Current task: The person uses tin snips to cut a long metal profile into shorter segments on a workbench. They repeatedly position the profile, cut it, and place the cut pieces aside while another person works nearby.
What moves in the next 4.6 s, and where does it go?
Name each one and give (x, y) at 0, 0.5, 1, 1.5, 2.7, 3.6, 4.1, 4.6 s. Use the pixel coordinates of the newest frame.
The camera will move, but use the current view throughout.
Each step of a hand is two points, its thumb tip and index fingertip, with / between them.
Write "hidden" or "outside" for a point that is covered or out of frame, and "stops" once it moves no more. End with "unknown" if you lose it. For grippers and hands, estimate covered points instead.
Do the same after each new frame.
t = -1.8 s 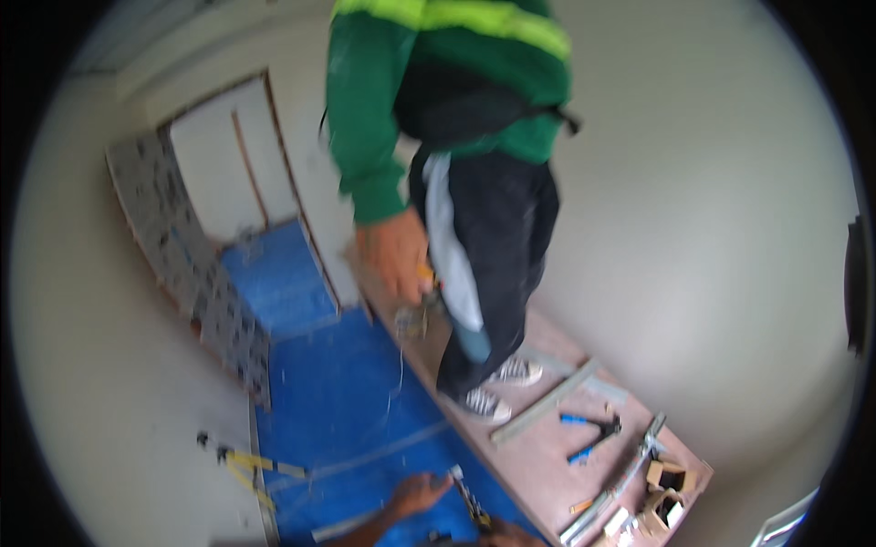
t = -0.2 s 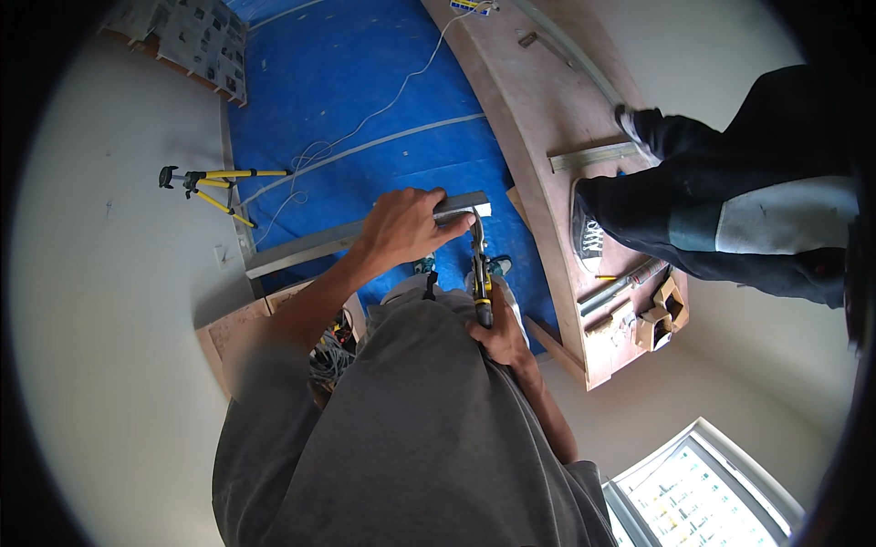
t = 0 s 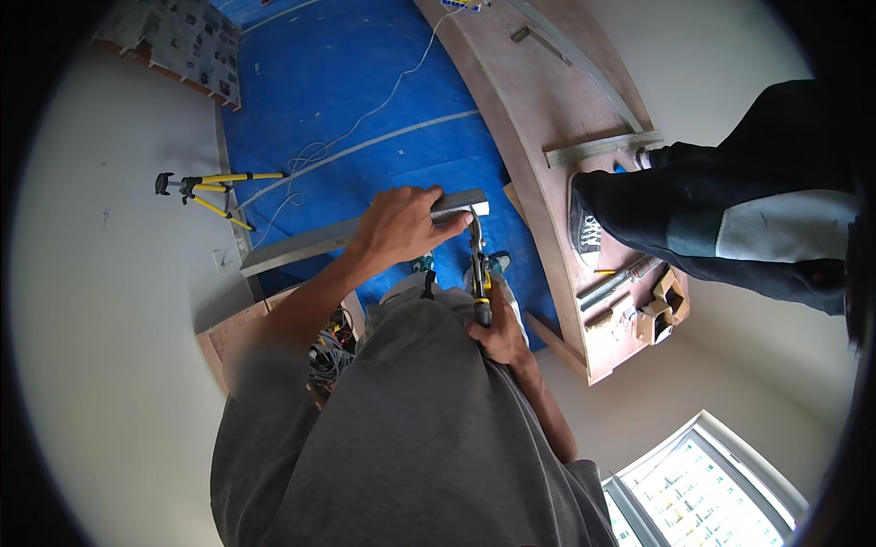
yellow and black tin snips: (479, 269) (476, 268) (473, 268) (477, 258) (479, 260) (482, 279) (504, 241) (540, 154)
short metal channel profile: (364, 228) (363, 221) (357, 224) (358, 223) (361, 224) (369, 230) (406, 177) (474, 96)
left hand: (466, 218)/(430, 213) (465, 214)/(432, 206) (461, 215)/(425, 209) (468, 216)/(427, 208) (474, 223)/(433, 207) (484, 240)/(439, 213) (507, 178)/(474, 166) (548, 100)/(526, 98)
right hand: (467, 325)/(484, 280) (463, 318)/(480, 283) (463, 315)/(478, 285) (466, 306)/(477, 281) (465, 306)/(477, 276) (465, 333)/(481, 282) (490, 280)/(499, 261) (527, 172)/(531, 173)

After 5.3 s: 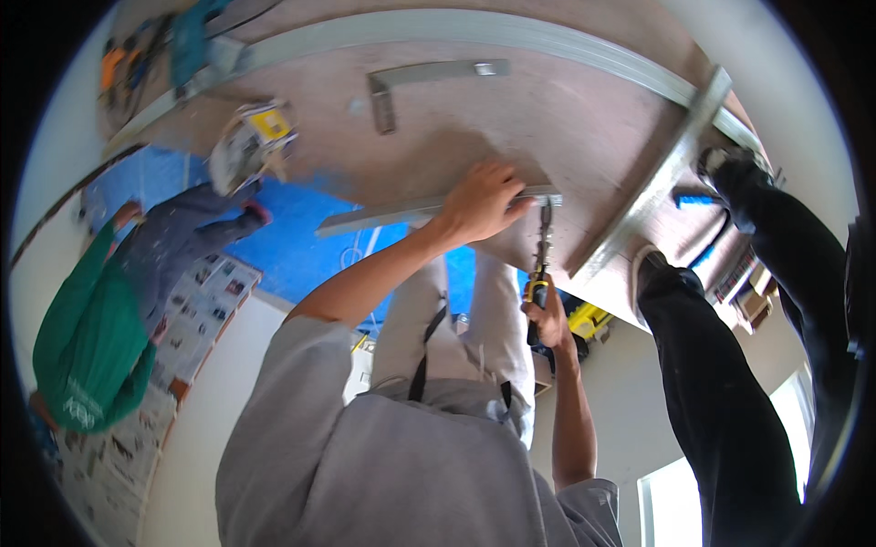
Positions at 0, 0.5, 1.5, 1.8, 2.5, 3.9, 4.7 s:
short metal channel profile: (438, 208) (474, 203) stops
left hand: (533, 202)/(517, 190) (580, 364)/(583, 344) (514, 324)/(574, 296) (517, 322)/(576, 293) (519, 316)/(572, 295) (510, 326)/(565, 294) (513, 341)/(577, 320)
right hand: (522, 304)/(532, 281) (523, 320)/(534, 286) (519, 334)/(530, 300) (518, 334)/(531, 297) (513, 345)/(529, 301) (514, 332)/(528, 296) (517, 340)/(527, 308)

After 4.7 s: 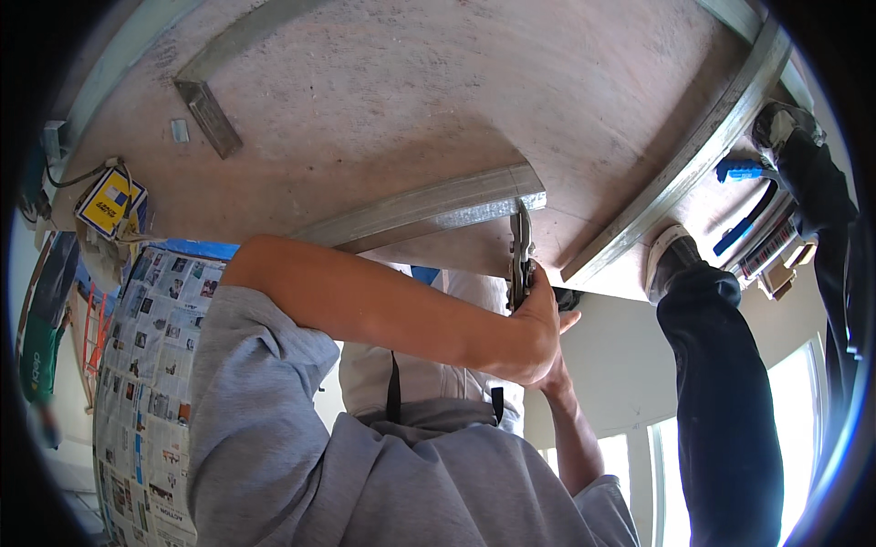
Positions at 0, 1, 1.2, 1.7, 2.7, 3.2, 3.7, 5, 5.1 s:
yellow and black tin snips: (520, 264) (518, 262) (517, 257) (515, 257) (511, 203) (522, 323) (513, 435) hidden hidden
short metal channel profile: (409, 213) (409, 213) (409, 213) (409, 213) (409, 213) (324, 254) (253, 535) (280, 511) (267, 514)
left hand: (492, 361)/(575, 319) (485, 343)/(569, 304) (485, 348)/(561, 303) (479, 343)/(550, 301) (523, 336)/(587, 288) (397, 195)/(419, 176) (332, 492)/(326, 535) (290, 510)/(275, 479) (277, 514)/(262, 481)
right hand: (498, 356)/(509, 313) (492, 360)/(501, 314) (495, 356)/(504, 312) (489, 350)/(495, 308) (490, 335)/(511, 273) (497, 389)/(496, 337) (477, 471)/(485, 419) unknown

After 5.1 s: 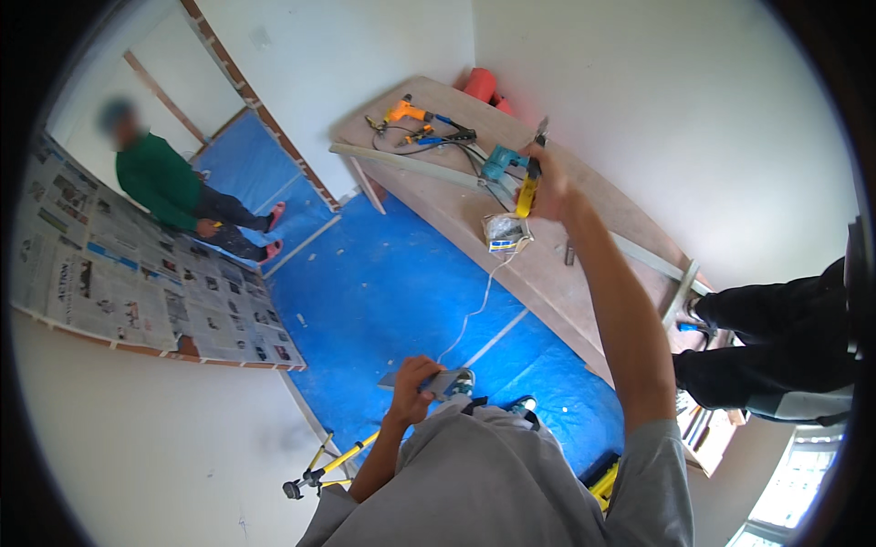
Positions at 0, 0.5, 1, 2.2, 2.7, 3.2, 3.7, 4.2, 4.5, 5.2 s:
yellow and black tin snips: (531, 172) (502, 279) (561, 243) (519, 364) (496, 362) (484, 402) (487, 351) (483, 195) (489, 193) (545, 146)
short metal channel profile: (422, 382) (462, 334) (509, 267) (416, 212) (408, 212) (431, 211) (399, 231) (355, 315) (348, 314) (361, 266)
left hand: (434, 391)/(442, 368) (466, 432)/(488, 381) (513, 330)/(506, 287) (411, 190)/(409, 181) (394, 177)/(404, 169) (430, 175)/(436, 166) (408, 229)/(410, 224) (363, 313)/(363, 308) (349, 310)/(353, 306) (369, 285)/(367, 270)
right hand: (521, 156)/(519, 178) (510, 316)/(480, 315) (543, 277)/(519, 261) (485, 416)/(504, 370) (484, 419)/(483, 366) (466, 451)/(468, 403) (473, 393)/(484, 352) (462, 182)/(475, 196) (481, 158)/(484, 169) (558, 115)/(542, 124)

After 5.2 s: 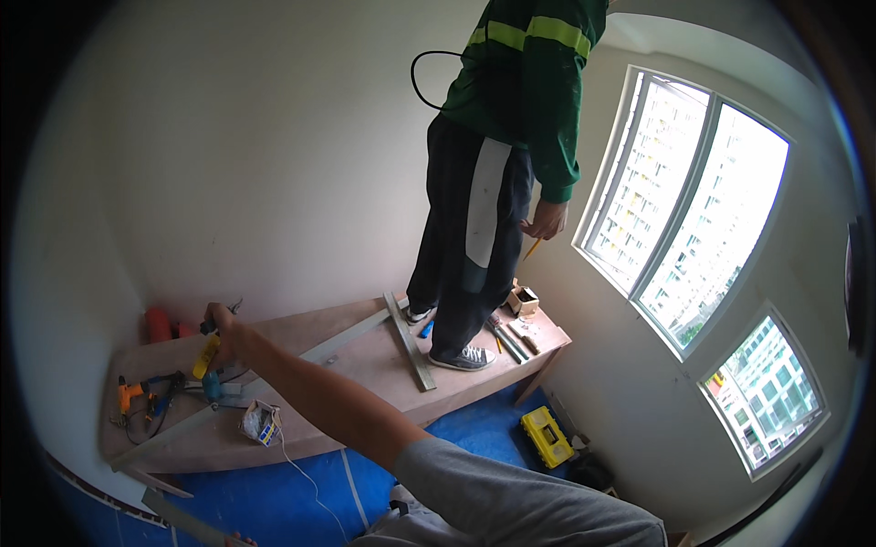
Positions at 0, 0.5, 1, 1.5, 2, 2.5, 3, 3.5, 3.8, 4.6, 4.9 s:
yellow and black tin snips: (213, 342) (230, 348) (362, 474) (363, 519) (360, 517) (368, 514) (367, 515) (383, 518) stops
short metal channel profile: (212, 533) (219, 532) (203, 461) (193, 437) (210, 442) (213, 438) (225, 436) (234, 436) stops
left hand: (231, 541)/(220, 535) (228, 533)/(218, 527) (199, 462)/(194, 454) (177, 416)/(168, 406) (195, 426)/(187, 416) (201, 420)/(195, 414) (208, 415)/(207, 409) (217, 415)/(220, 409) stops
right hand: (203, 313)/(201, 328) (219, 322)/(219, 347) (387, 497)/(354, 481) (403, 543)/(356, 524) (397, 540)/(351, 520) (400, 534)/(361, 512) (398, 537)/(366, 520) (416, 540)/(380, 519) (412, 539)/(384, 530) (404, 536)/(387, 530) (409, 541)/(386, 535)

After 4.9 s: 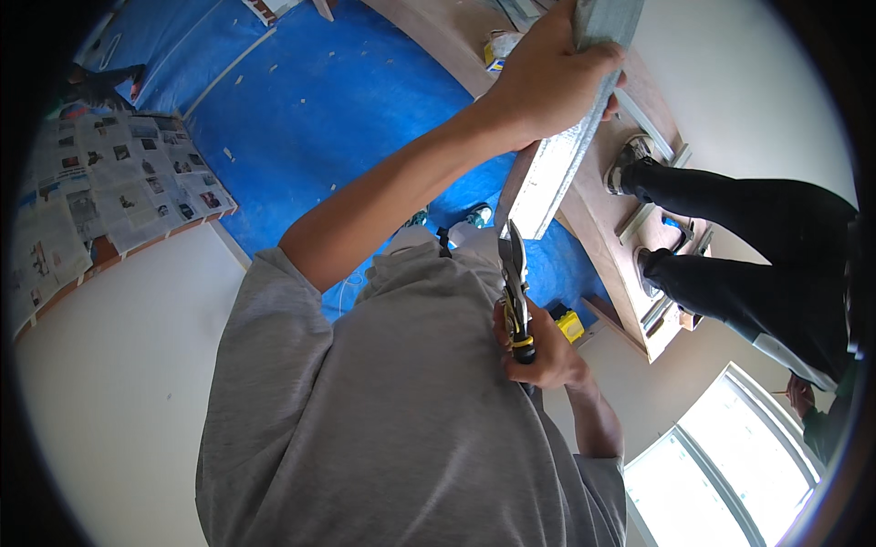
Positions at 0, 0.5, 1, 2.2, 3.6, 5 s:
short metal channel profile: (591, 79) (588, 73) (587, 58) (562, 53) (572, 69) (574, 92)
left hand: (618, 51)/(614, 41) (622, 55)/(615, 43) (621, 38)/(604, 18) outside/(601, 3) (605, 28)/(602, 36) (604, 78)/(601, 69)
right hand: (504, 360)/(499, 324) (513, 373)/(500, 340) (531, 380)/(503, 318) (538, 394)/(502, 318) (515, 369)/(504, 334) (506, 358)/(504, 338)

